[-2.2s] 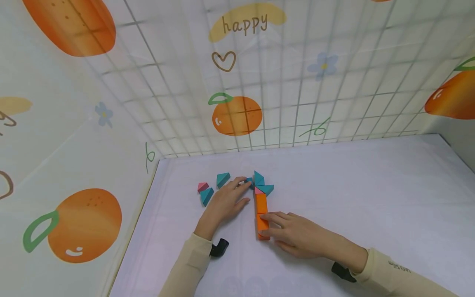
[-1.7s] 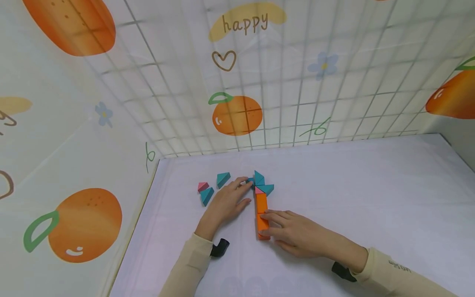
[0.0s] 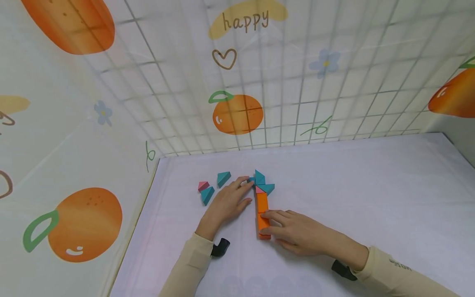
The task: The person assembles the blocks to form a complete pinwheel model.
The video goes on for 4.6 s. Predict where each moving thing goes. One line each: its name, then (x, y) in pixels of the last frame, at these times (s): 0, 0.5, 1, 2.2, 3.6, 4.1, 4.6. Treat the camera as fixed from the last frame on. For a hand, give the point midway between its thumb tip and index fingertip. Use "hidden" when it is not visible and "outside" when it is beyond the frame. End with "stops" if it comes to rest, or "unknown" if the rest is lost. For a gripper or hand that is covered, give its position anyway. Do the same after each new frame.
large teal triangle block: (223, 178) (223, 178) (226, 179) (231, 182) (244, 185) stops
left hand: (251, 191) (251, 191) (230, 179) (225, 184) (241, 189) stops

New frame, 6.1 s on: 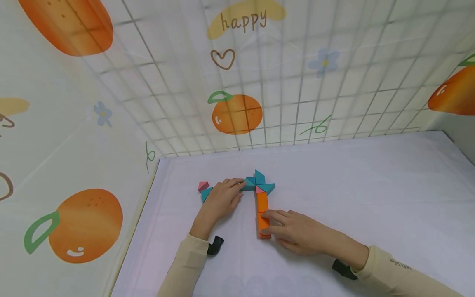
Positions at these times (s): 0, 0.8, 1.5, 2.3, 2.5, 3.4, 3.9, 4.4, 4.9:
small pink triangle block: (203, 186) (203, 186) (203, 186) (203, 186) (204, 184) (207, 184) (215, 182) (221, 186) (224, 187)
left hand: (243, 189) (243, 189) (244, 189) (202, 177) (198, 180) (203, 183) (210, 183) (217, 186) (218, 184)

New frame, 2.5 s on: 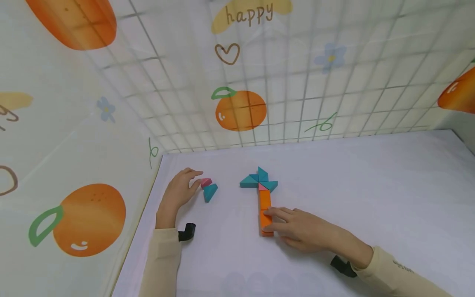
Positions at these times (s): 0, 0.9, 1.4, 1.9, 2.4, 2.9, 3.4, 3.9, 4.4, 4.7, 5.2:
small pink triangle block: (206, 181) (210, 181) (218, 179) (224, 183) (227, 185) (228, 186) (230, 188) (235, 193) (242, 192) stops
left hand: (201, 177) (206, 180) (213, 180) (220, 183) (221, 181) (224, 189) (226, 190) (231, 196) (235, 194) (233, 194) (239, 196)

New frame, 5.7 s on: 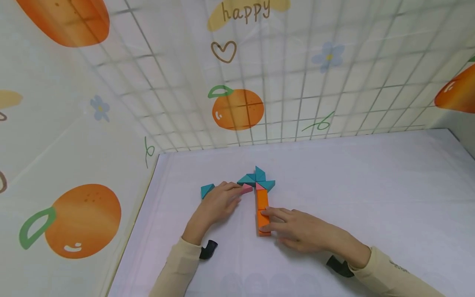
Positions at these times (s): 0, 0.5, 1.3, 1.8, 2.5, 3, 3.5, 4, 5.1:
left hand: (241, 195) (242, 196) (245, 196) (247, 196) (248, 196) (247, 197) (248, 197) (234, 188) (210, 192)

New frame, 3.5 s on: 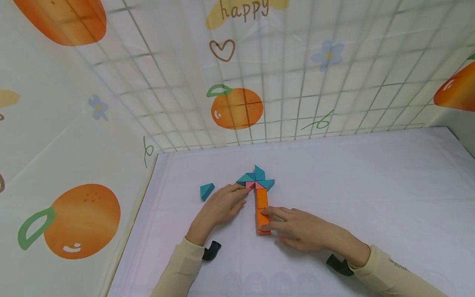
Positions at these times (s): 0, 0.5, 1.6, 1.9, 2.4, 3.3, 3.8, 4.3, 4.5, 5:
large teal triangle block: (206, 191) hidden (211, 192) (218, 192) (218, 193) (223, 199) (227, 200) (230, 201) (232, 202) (242, 204)
left hand: (247, 197) (234, 188) (209, 192) (215, 192) (212, 191) (218, 196) (223, 198) (226, 199) (229, 200) (238, 202)

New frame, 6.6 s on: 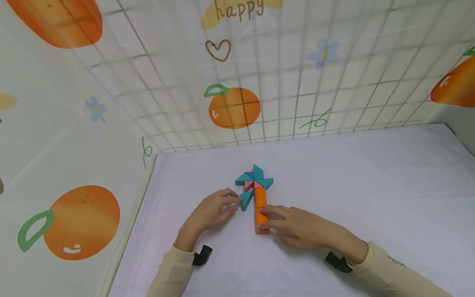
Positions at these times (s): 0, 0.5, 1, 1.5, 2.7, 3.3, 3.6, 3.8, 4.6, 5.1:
large teal triangle block: (246, 199) (247, 198) (248, 197) (249, 195) (250, 193) stops
left hand: (239, 205) (240, 208) (243, 209) (245, 208) (248, 206) stops

